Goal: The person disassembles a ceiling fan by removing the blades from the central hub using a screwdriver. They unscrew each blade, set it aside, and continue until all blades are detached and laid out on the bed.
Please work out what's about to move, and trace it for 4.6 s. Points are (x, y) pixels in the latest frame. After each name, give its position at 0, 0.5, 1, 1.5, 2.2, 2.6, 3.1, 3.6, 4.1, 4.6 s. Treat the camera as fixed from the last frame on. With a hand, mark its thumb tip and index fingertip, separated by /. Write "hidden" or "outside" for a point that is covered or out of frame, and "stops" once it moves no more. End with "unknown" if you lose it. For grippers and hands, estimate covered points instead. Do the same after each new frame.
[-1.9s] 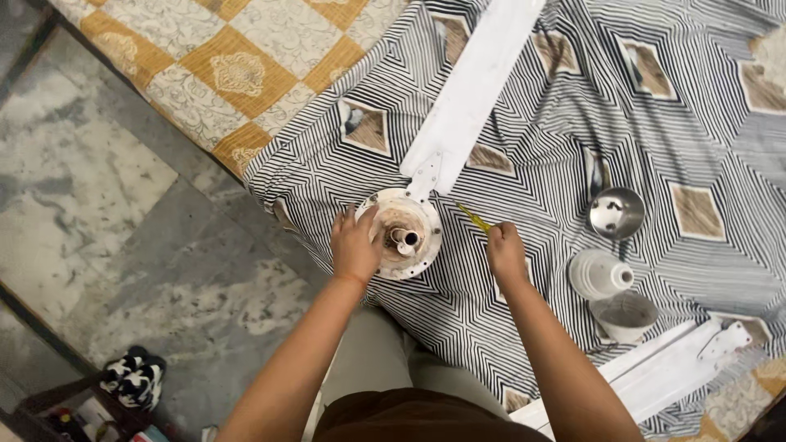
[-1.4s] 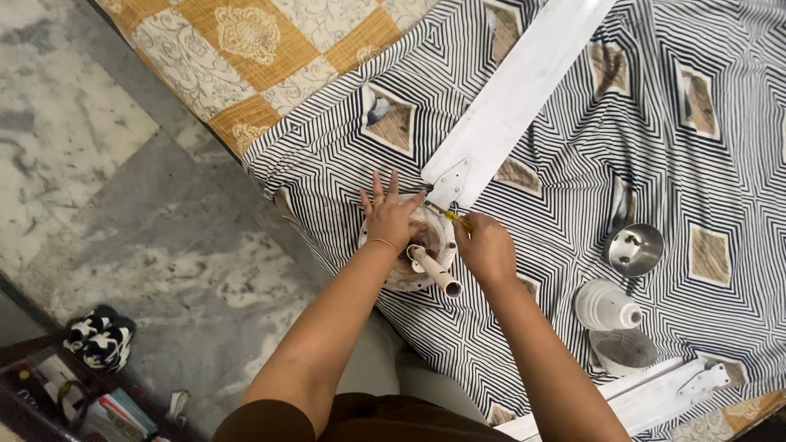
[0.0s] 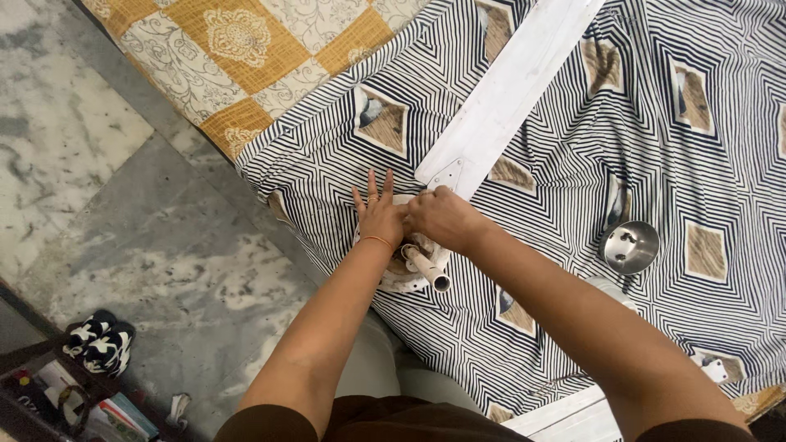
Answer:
right hand: (426, 224)/(416, 215) (444, 214)/(441, 212) (439, 205)/(454, 221) (434, 215)/(424, 206) (431, 222)/(426, 210) (435, 225)/(430, 222) (445, 221)/(440, 215) (430, 205)/(451, 222) (442, 207)/(436, 201) (436, 212)/(449, 213)

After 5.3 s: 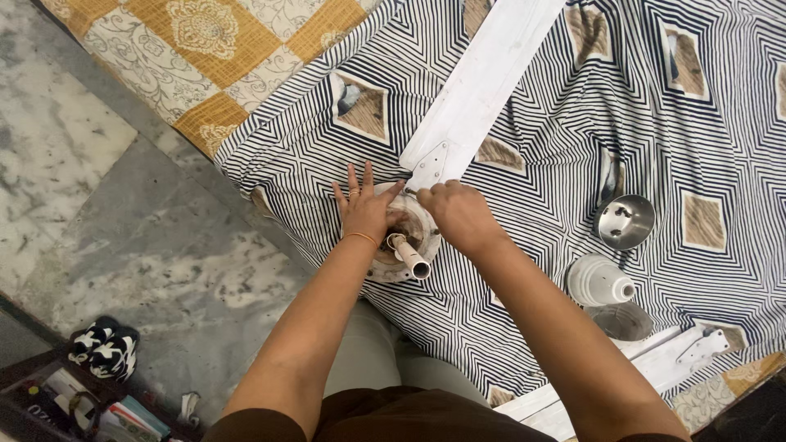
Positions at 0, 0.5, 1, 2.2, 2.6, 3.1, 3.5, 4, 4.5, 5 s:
white fan motor hub with downrod: (393, 235) (397, 234) (400, 232) (373, 231) stops
yellow screwdriver: (415, 193) (469, 196) (479, 207) stops
white fan blade: (483, 81) (483, 81) (488, 74) (550, 108) (570, 211) (560, 187) (569, 166) (550, 157) (504, 159) (496, 162)
small dark screw: hidden hidden hidden hidden hidden hidden hidden hidden (540, 297) (590, 390)
left hand: (405, 219)/(402, 184) (407, 220)/(395, 167) (408, 216)/(395, 167) (345, 200)/(345, 177) (527, 363)/(550, 348) (530, 334)/(545, 322) (567, 299)/(587, 284) (545, 302)/(563, 278) (539, 299)/(548, 273) (582, 394)/(596, 363)
right hand: (435, 206)/(431, 201) (467, 202)/(476, 196) (446, 177)/(450, 175) (537, 206)/(544, 205) (557, 257)/(562, 261) (585, 259)/(568, 250) (516, 281)/(528, 252) (558, 289)/(515, 281) (492, 294)/(464, 294) (598, 437)/(639, 430)

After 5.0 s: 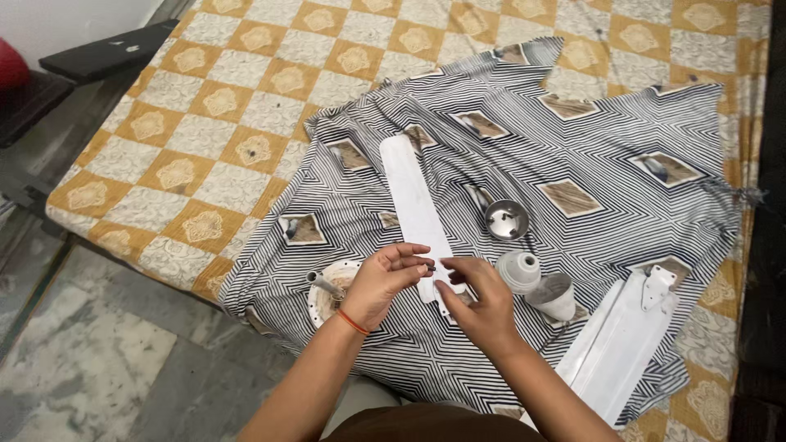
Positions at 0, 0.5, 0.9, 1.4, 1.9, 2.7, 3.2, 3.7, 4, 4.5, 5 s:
small dark screw: (431, 266) (435, 277) (437, 268) (470, 243) (495, 217) hidden hidden hidden hidden hidden hidden
left hand: (421, 268)/(426, 251) (431, 278)/(431, 263) (432, 269)/(430, 260) (465, 243)/(465, 237) (494, 221)/(494, 218) (469, 291)/(470, 291) (442, 333)/(443, 326) (336, 351)/(333, 336) (308, 341)/(307, 328) (284, 324)/(290, 318) (285, 297)/(291, 309)
right hand: (442, 284)/(447, 262) (440, 285)/(444, 273) (461, 285)/(466, 275) (522, 249)/(519, 245) (519, 230)/(517, 228) (514, 279)/(508, 277) (469, 308)/(462, 305) (422, 335)/(416, 332) (388, 326)/(384, 326) (319, 289)/(325, 310) (312, 310)/(309, 320)

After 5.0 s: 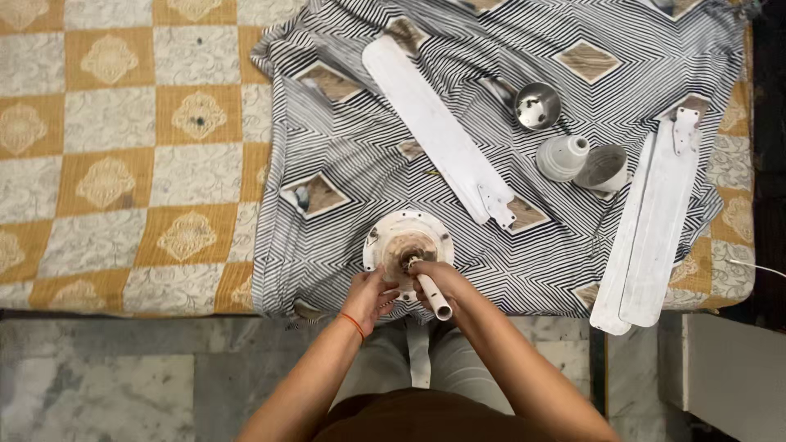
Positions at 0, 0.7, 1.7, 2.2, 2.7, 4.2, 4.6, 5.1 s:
white fan motor hub with downrod: (408, 254) (435, 237) (433, 234) (433, 234) (446, 236) (553, 269) (507, 246) (512, 223)
white fan blade: (436, 130) (436, 130) (464, 140) (695, 228) (610, 190) (611, 205) stops
left hand: (381, 266)/(383, 274) (436, 297)/(437, 293) (486, 283)/(486, 272) (452, 293)/(436, 276) (458, 249)/(419, 223) (505, 202)/(501, 230) (451, 215)/(456, 220) (443, 204)/(447, 220)
right hand: (414, 268)/(415, 280) (493, 235)/(480, 244) (525, 226)/(546, 172) (629, 298)/(697, 299) (575, 262)/(628, 247) (576, 254)/(548, 239) (568, 232)/(538, 225) (559, 236)/(535, 246)

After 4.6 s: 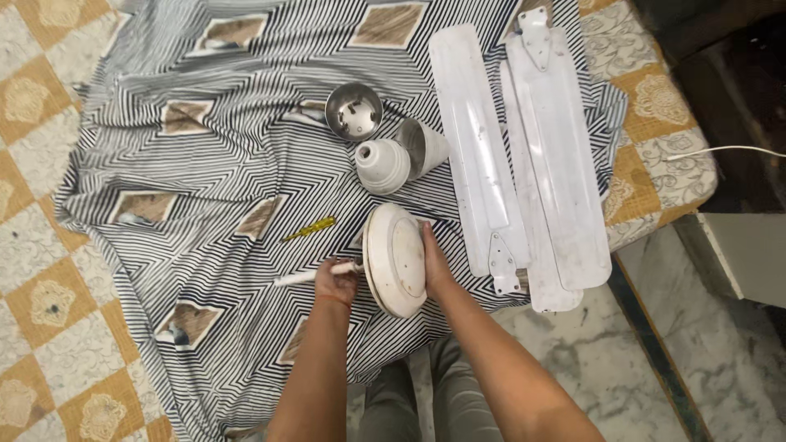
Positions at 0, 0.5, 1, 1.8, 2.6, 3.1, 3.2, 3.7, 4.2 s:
white fan motor hub with downrod: (393, 260) (379, 239) (383, 246) (390, 228) stops
left hand: (332, 255)/(339, 258) (314, 251)/(334, 261) (323, 270)/(344, 277) (330, 265)/(321, 281) (479, 274)/(459, 213) (396, 213)/(324, 176) (384, 224)/(312, 193) (394, 298)/(335, 274) (414, 316)/(357, 292)
right hand: (429, 222)/(407, 225) (416, 236)/(414, 249) (420, 249)/(413, 256) (433, 228)/(447, 230) (458, 241)/(446, 190) (547, 100)/(571, 30) (554, 103)/(583, 34) (568, 204)/(597, 158) (562, 242)/(596, 198)

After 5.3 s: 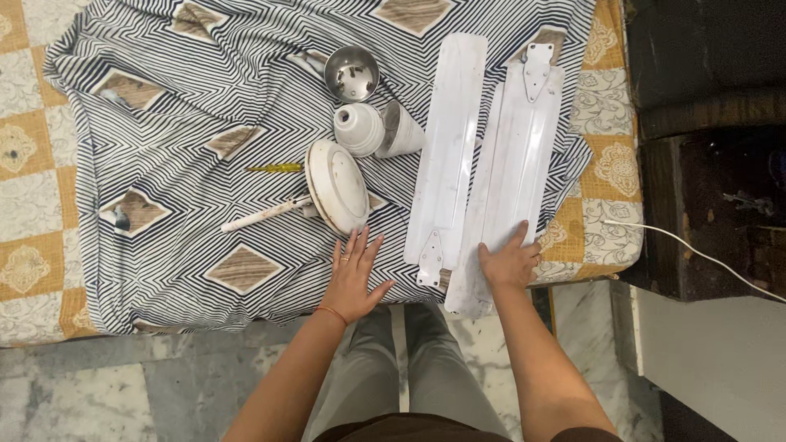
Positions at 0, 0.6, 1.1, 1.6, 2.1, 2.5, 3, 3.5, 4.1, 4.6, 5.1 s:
white fan blade: (519, 166) (544, 156) (560, 159) (560, 242) stops
left hand: (394, 282)/(379, 236) (387, 274)/(373, 230) (391, 273)/(384, 231) (415, 239)/(417, 184) (298, 178)/(255, 120) (271, 201)/(221, 156) (283, 239)/(246, 201) (354, 288)/(338, 246) (363, 293)/(351, 251) (364, 292)/(352, 250) (365, 312)/(350, 271)
right hand: (479, 248)/(529, 223) (501, 244)/(558, 223) (487, 226)/(537, 199) (449, 207)/(456, 153) (585, 166)/(646, 101) (576, 195)/(635, 144) (553, 241)/(594, 197) (480, 273)/(504, 230) (466, 280)/(487, 237) (467, 282)/(487, 240) (467, 295)/(487, 249)

